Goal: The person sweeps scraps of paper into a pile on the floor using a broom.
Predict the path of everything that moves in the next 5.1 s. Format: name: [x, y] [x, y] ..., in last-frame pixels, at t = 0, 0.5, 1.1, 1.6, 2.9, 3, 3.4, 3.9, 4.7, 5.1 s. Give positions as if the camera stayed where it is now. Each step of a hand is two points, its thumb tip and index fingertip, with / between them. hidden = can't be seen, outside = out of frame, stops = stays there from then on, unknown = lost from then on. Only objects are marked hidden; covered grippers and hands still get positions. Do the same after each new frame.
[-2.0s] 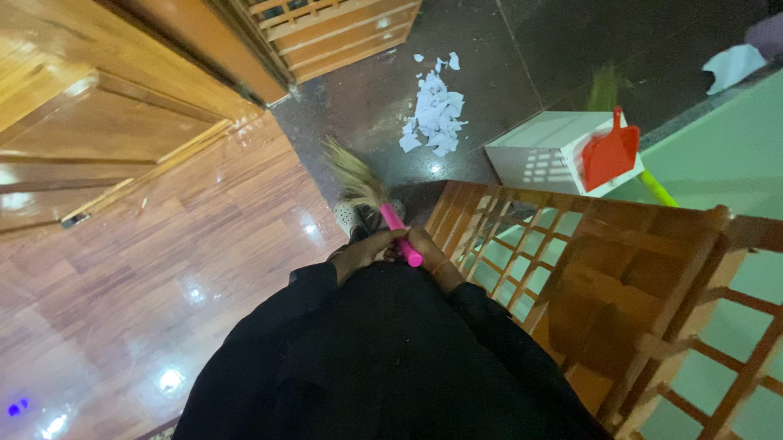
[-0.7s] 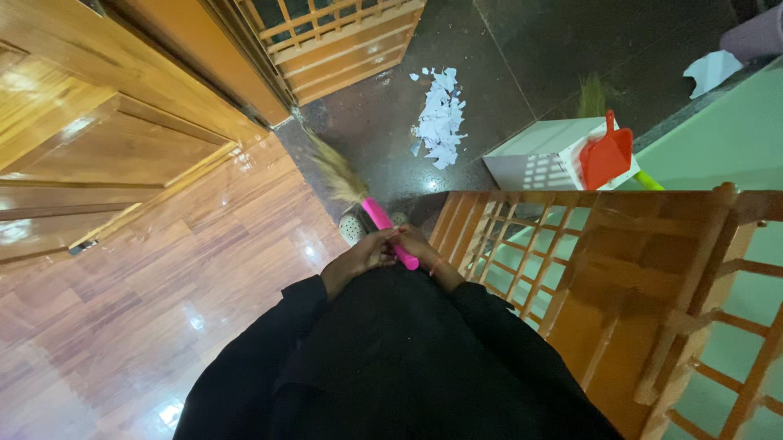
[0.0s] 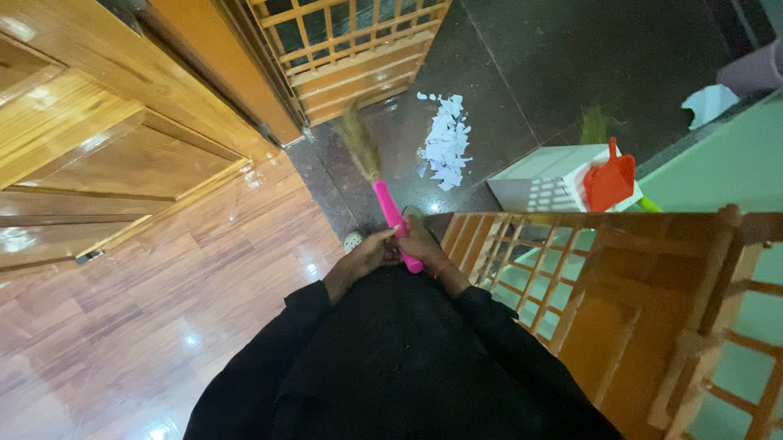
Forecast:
grass broom with pink handle: [378, 182] [368, 180] [436, 115] [392, 140] [429, 128] [433, 134] [468, 118] [492, 83] [467, 125] [508, 86]
pile of white paper scraps: [447, 142] [447, 142] [447, 142] [447, 142] [447, 142] [447, 142] [447, 142] [447, 142] [447, 142] [524, 62]
left hand: [392, 229]/[403, 239] [401, 198]/[406, 211] [428, 155]/[438, 172] [435, 158]/[441, 166] [463, 153]/[452, 171] [465, 158]/[454, 177] [477, 149]/[469, 167] [493, 117]/[484, 145] [481, 147]/[469, 168] [493, 129]/[492, 141]
right hand: [389, 239]/[399, 226] [394, 200]/[387, 206] [417, 177]/[412, 182] [426, 167]/[427, 165] [451, 164]/[446, 168] [445, 168]/[443, 177] [453, 161]/[480, 161] [471, 143]/[483, 140] [462, 154]/[461, 159] [482, 140]/[491, 140]

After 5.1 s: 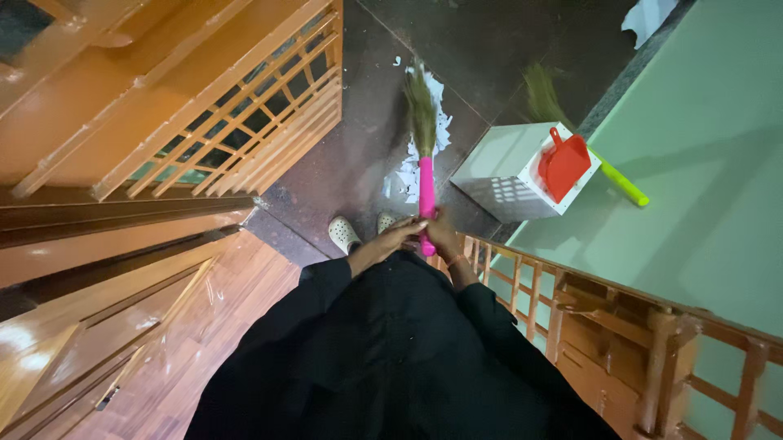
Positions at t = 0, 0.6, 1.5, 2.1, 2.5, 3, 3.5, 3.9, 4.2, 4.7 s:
grass broom with pink handle: [426, 160] [367, 223] [366, 196] [373, 164] [430, 91] [389, 87] [426, 84] [401, 44] [376, 45] outside
left hand: [424, 223]/[428, 225] [401, 240]/[408, 254] [394, 231]/[403, 243] [391, 197]/[391, 208] [417, 149]/[421, 162] [420, 128]/[423, 136] [434, 119]/[431, 137] [433, 80]/[427, 103] [413, 68]/[414, 89] [418, 32]/[424, 56]
right hand: [421, 217]/[430, 207] [403, 255]/[399, 254] [392, 244]/[403, 234] [388, 204]/[400, 199] [422, 153]/[434, 144] [412, 140]/[416, 126] [429, 132]/[434, 130] [426, 108]/[431, 98] [404, 78]/[406, 76] [418, 42]/[417, 45]

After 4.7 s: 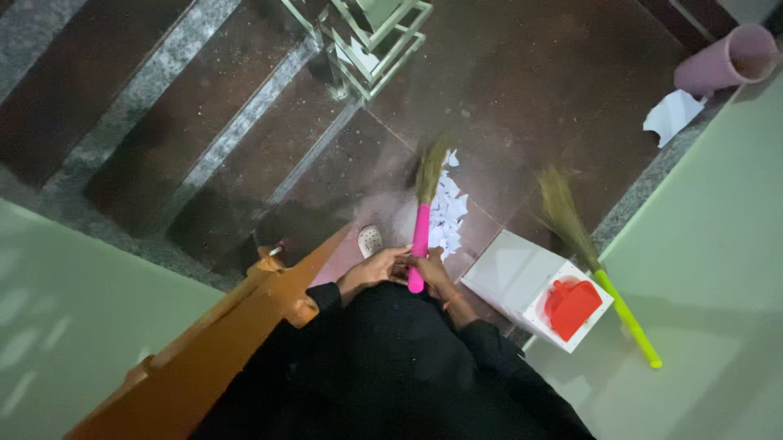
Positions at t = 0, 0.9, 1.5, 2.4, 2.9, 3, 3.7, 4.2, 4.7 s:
grass broom with pink handle: [425, 207] [410, 179] [403, 157] [448, 147] [420, 147] [417, 146] [466, 101] [423, 81] [465, 67]
left hand: [409, 247]/[415, 262] [427, 211]/[431, 222] [424, 202]/[432, 206] [443, 191]/[451, 202] [448, 180]/[453, 193] [448, 173]/[451, 189] [462, 141]/[460, 160] [437, 116]/[438, 132] [439, 105]/[438, 120]
right hand: [408, 257]/[409, 254] [416, 219]/[413, 225] [422, 206]/[422, 201] [440, 194]/[437, 198] [440, 196]/[440, 192] [436, 187]/[432, 188] [450, 148]/[457, 145] [422, 127]/[418, 128] [436, 103]/[443, 111]

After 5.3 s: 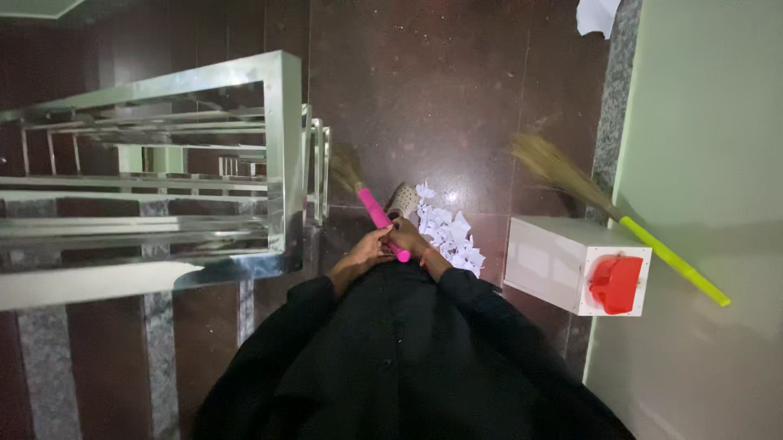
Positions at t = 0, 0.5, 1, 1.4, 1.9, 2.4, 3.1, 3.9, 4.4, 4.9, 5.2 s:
grass broom with pink handle: [363, 192] [446, 145] [453, 133] [507, 105] [510, 159] [435, 234] [435, 151] [450, 163] [427, 220] [446, 199] [457, 200]
pile of white paper scraps: [448, 233] [448, 233] [448, 233] [448, 233] [448, 233] [448, 233] [475, 240] [508, 223] [505, 251] [522, 257] [534, 267]
left hand: [391, 225]/[398, 236] [428, 192]/[431, 206] [454, 174]/[444, 189] [467, 135]/[449, 146] [457, 166]/[443, 163] [407, 188]/[404, 178] [399, 135]/[393, 119] [399, 130]/[392, 110] [404, 184]/[389, 172] [410, 208]/[399, 189] [417, 215]/[399, 204]
right hand: [382, 232]/[384, 229] [428, 200]/[422, 199] [443, 176]/[435, 182] [454, 138]/[448, 133] [440, 149]/[441, 152] [410, 178]/[409, 173] [404, 121]/[403, 113] [412, 111]/[400, 127] [403, 181]/[397, 191] [398, 186]/[396, 197] [398, 205]/[412, 222]

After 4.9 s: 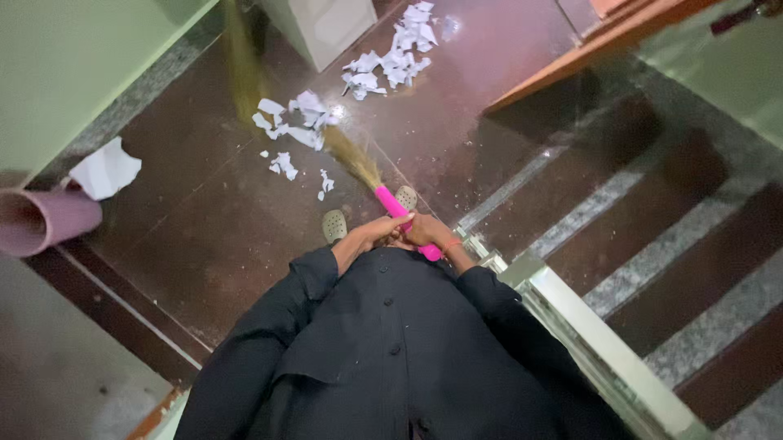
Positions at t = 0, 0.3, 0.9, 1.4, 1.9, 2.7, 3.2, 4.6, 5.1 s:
grass broom with pink handle: [378, 188] [376, 190] [461, 147] [424, 154] [405, 146] [470, 80] [458, 116] [476, 95] [487, 92]
pile of white paper scraps: [365, 79] [369, 72] [398, 64] [389, 57] [356, 52] [349, 62] [349, 62] [358, 85] [374, 75]
left hand: [411, 214]/[405, 233] [417, 212]/[419, 232] [454, 205]/[457, 213] [442, 194]/[441, 214] [459, 174]/[447, 210] [467, 128]/[471, 144] [511, 114]/[518, 144] [516, 112]/[514, 130] [542, 117]/[538, 142]
right hand: [403, 233]/[409, 222] [422, 234]/[422, 206] [451, 215]/[461, 203] [436, 199]/[443, 192] [458, 216]/[460, 192] [462, 132]/[468, 131] [520, 146]/[510, 137] [522, 133]/[518, 124] [552, 139]/[544, 121]

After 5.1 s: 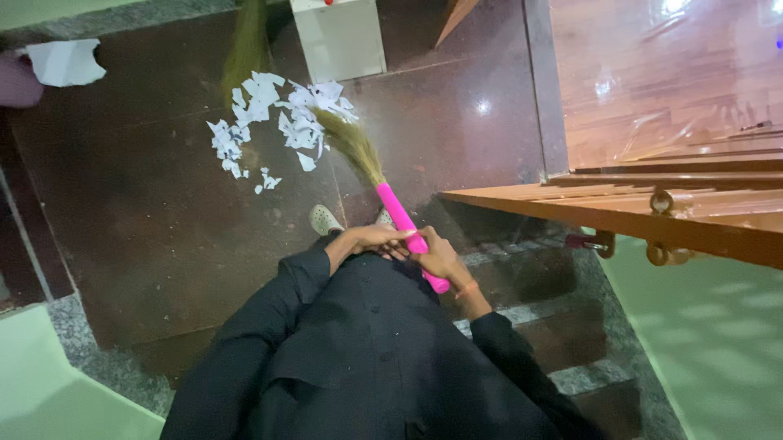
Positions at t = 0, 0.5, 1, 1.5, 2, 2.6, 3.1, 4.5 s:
grass broom with pink handle: [382, 186] [378, 170] [307, 191] [290, 183] [344, 169] [274, 182] [267, 157] [259, 125]
pile of white paper scraps: [284, 120] [253, 127] [223, 133] [195, 134] [208, 128] [188, 134] [174, 139] [160, 124]
left hand: [412, 232]/[408, 250] [387, 215]/[381, 233] [346, 220]/[349, 234] [339, 230]/[356, 236] [356, 223]/[367, 234] [317, 223]/[337, 226] [312, 219]/[331, 227] [291, 165]/[313, 175]
right hand: [413, 255]/[420, 236] [374, 227]/[384, 221] [339, 231]/[345, 225] [336, 249]/[344, 229] [354, 224]/[364, 213] [331, 232]/[329, 210] [315, 215]/[322, 194] [320, 174]/[318, 160]

